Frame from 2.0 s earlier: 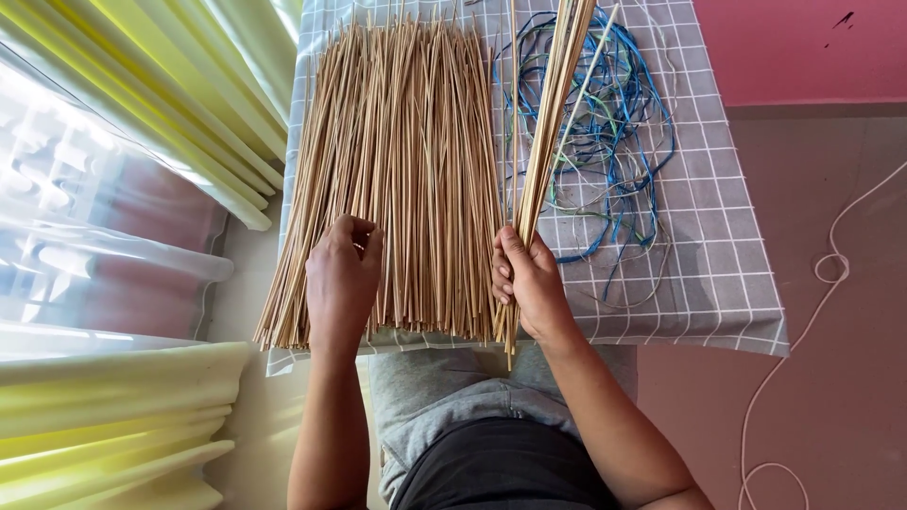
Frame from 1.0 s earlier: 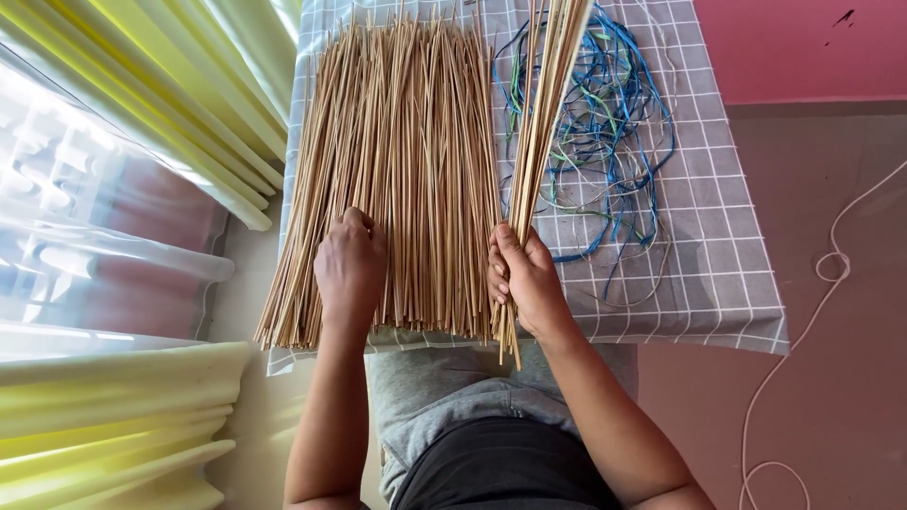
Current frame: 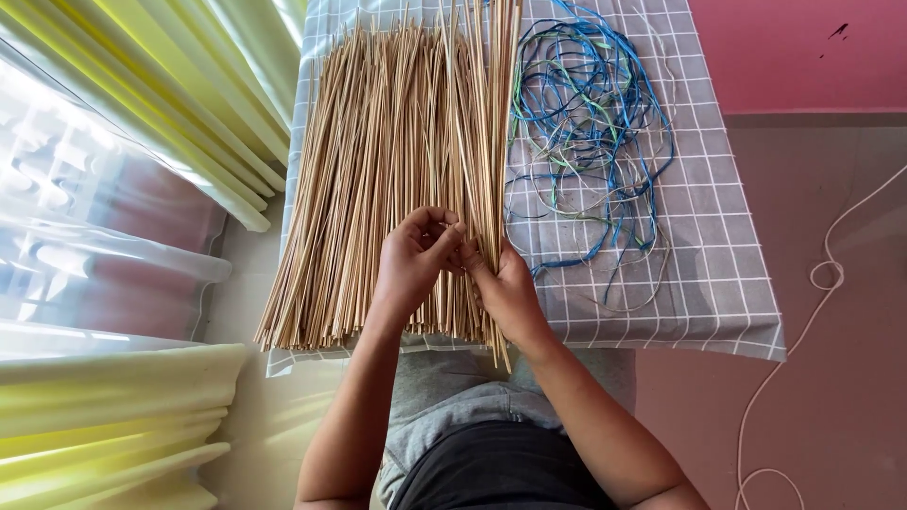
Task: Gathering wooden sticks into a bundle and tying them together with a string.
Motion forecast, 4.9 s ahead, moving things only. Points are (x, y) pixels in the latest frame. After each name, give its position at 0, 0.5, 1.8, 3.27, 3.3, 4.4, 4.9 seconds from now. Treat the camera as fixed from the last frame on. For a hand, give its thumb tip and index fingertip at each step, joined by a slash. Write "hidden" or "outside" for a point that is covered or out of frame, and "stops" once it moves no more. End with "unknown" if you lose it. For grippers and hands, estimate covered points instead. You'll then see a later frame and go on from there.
bundle of wooden sticks: (490, 149) (520, 150) (506, 152) (526, 151) (525, 151) (504, 150) (526, 152)
left hand: (459, 227)/(454, 224) (369, 224)/(362, 231) (471, 227)/(469, 237) (374, 224)/(371, 223) (381, 223)/(378, 221) (372, 231)/(366, 231) (380, 224)/(377, 218)
right hand: (464, 239)/(466, 251) (494, 235)/(485, 247) (477, 235)/(461, 245) (495, 238)/(481, 252) (495, 237)/(480, 251) (479, 243)/(473, 253) (489, 235)/(477, 245)

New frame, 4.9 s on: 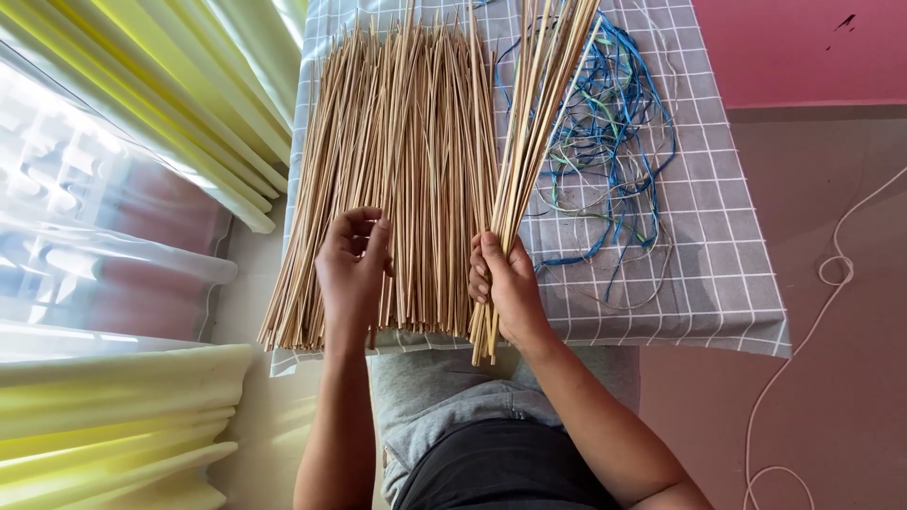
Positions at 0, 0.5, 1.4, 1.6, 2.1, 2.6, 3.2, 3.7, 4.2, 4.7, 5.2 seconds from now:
left hand: (382, 223)/(378, 216) (471, 259)/(473, 246) (374, 229)/(372, 232) (373, 229)/(370, 228) (357, 239)/(359, 235) (468, 266)/(466, 262) (372, 234)/(366, 232) (378, 232)/(375, 228) (462, 249)/(457, 243) (472, 255)/(469, 250) (374, 235)/(364, 232)
right hand: (491, 233)/(479, 243) (486, 230)/(471, 238) (502, 230)/(492, 244) (500, 231)/(490, 243) (502, 228)/(487, 241) (481, 233)/(469, 243) (494, 233)/(486, 251) (489, 235)/(481, 250) (471, 230)/(468, 227) (484, 225)/(475, 233) (488, 239)/(480, 249)

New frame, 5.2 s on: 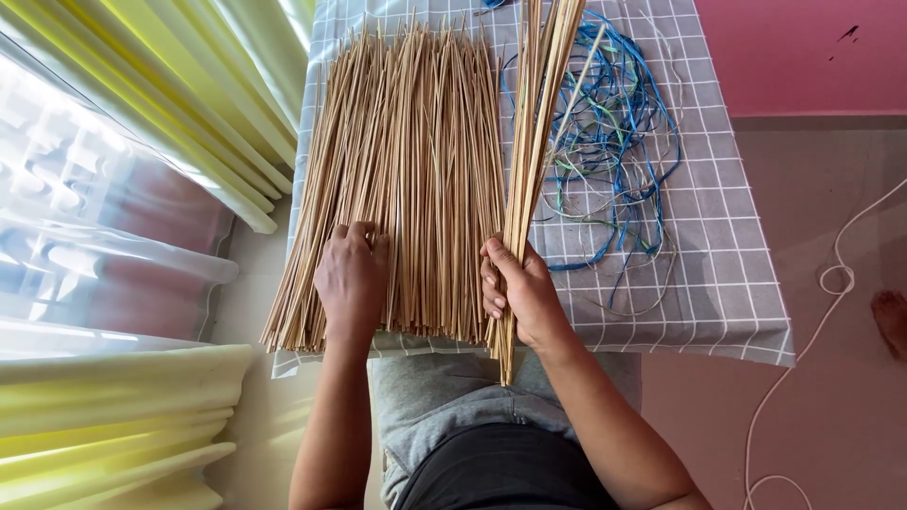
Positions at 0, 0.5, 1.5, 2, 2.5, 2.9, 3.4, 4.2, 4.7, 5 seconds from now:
bundle of wooden sticks: (529, 153) (527, 152) (527, 154) (531, 150) (526, 151) (552, 151) (554, 150) (588, 151) (604, 157) (585, 155)
thin wooden stick: hidden hidden (394, 167) (431, 170) (500, 179) hidden hidden hidden hidden hidden
thin wooden stick: hidden hidden (375, 206) (375, 206) (375, 206) (375, 206) (362, 183) hidden hidden hidden
left hand: (380, 235)/(370, 233) (376, 236)/(370, 240) (368, 235)/(364, 226) (423, 230)/(423, 231) (484, 263)/(477, 260) (380, 234)/(369, 245) (369, 229)/(368, 239) (470, 240)/(465, 241) (431, 227)/(419, 228) (417, 232)/(392, 231)
right hand: (495, 241)/(486, 252) (493, 243)/(485, 253) (493, 243)/(484, 253) (493, 226)/(475, 233) (482, 223)/(471, 231) (506, 220)/(493, 243) (511, 220)/(494, 235) (547, 221)/(535, 246) (560, 224)/(546, 242) (547, 227)/(534, 246)

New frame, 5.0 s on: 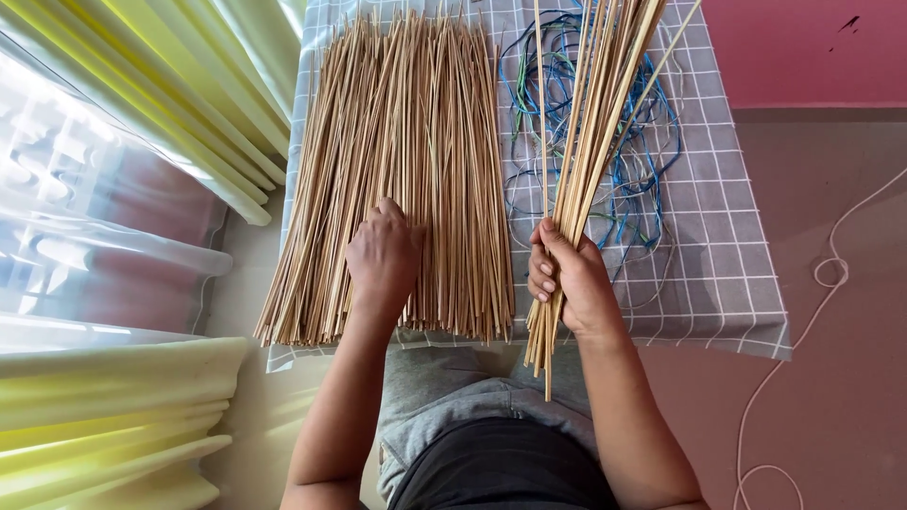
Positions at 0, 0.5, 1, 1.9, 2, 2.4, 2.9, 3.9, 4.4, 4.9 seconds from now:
bundle of wooden sticks: (588, 149) (585, 150) (529, 142) (550, 146) (553, 145) (528, 147) (530, 148) (621, 82) (590, 103) (684, 96)
left hand: (417, 226)/(392, 225) (393, 225)/(388, 228) (484, 274)/(478, 269) (387, 220)/(378, 228) (394, 216)/(387, 223) (476, 245)/(470, 250) (481, 235)/(477, 231) (687, 125)/(683, 128) (640, 133)/(602, 160) (363, 186)/(365, 162)
right hand: (549, 221)/(536, 241) (545, 223)/(532, 242) (493, 220)/(480, 231) (509, 220)/(501, 236) (511, 221)/(502, 236) (491, 227)/(479, 227) (502, 223)/(493, 234) (523, 193)/(531, 167) (520, 195)/(535, 172) (587, 123)/(591, 160)

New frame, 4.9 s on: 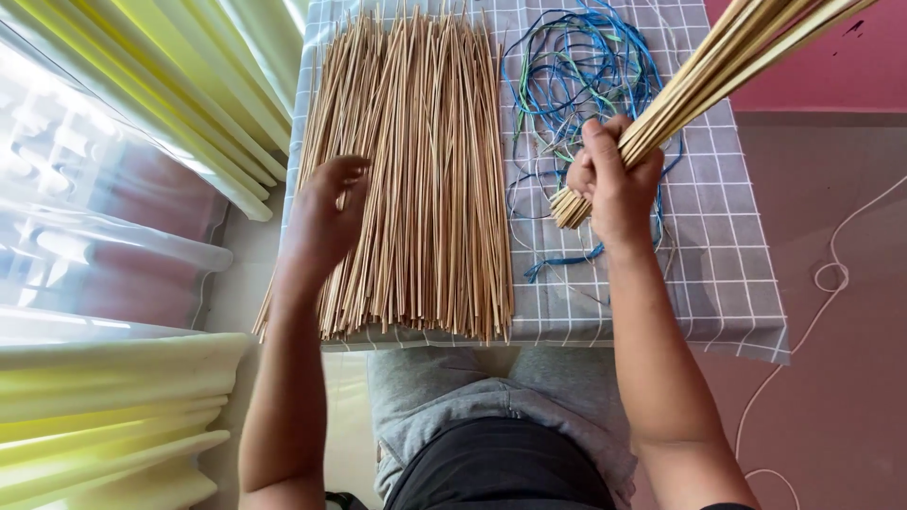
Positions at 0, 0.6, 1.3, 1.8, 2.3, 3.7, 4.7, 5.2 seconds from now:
bundle of wooden sticks: (687, 96) (604, 84) (441, 107) (448, 112) (451, 115) (455, 116) (457, 119) (467, 117)
left hand: (366, 183)/(369, 160) (286, 227)/(291, 217) (305, 225)/(316, 211) (313, 234)/(316, 209) (317, 238)/(323, 205) (307, 206)/(315, 189) (326, 203)/(332, 191) (305, 201)/(317, 182)
right hand: (591, 123)/(594, 160) (568, 118)/(573, 153) (467, 198)/(469, 203) (471, 202)/(473, 212) (473, 202)/(477, 212) (477, 209)/(478, 216) (478, 207)/(478, 214) (484, 206)/(484, 213)

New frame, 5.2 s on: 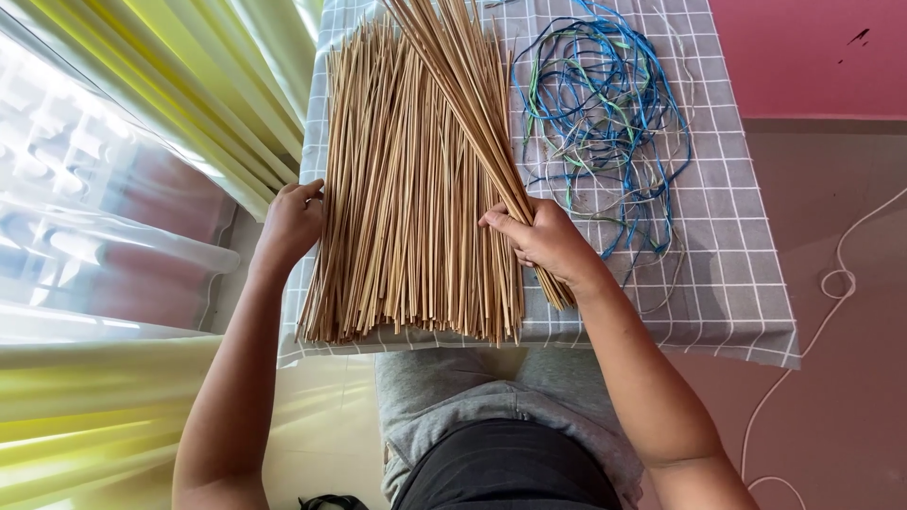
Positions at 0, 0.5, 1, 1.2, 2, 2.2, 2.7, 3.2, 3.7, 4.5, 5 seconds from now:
bundle of wooden sticks: (473, 120) (510, 123) (582, 80) (661, 79) (639, 102) (644, 109) (627, 75) (651, 84) (618, 74) (335, 103) (357, 279)
left hand: (311, 203)/(323, 184) (314, 184)/(314, 176) (663, 146)/(690, 31) (729, 116)/(699, 142) (684, 156)/(674, 134) (688, 175)/(686, 117) (694, 93)/(662, 72) (691, 128)/(646, 157) (652, 126)/(610, 167) (466, 216)/(455, 205) (490, 273)/(488, 261)
right hand: (490, 209)/(489, 216) (504, 210)/(509, 230) (516, 212)/(528, 220) (539, 199)/(542, 199) (538, 213)/(554, 180) (544, 208)/(552, 205) (530, 217)/(537, 219) (533, 218)/(538, 225) (526, 217)/(533, 235) (539, 223)/(542, 211) (522, 243)/(523, 249)

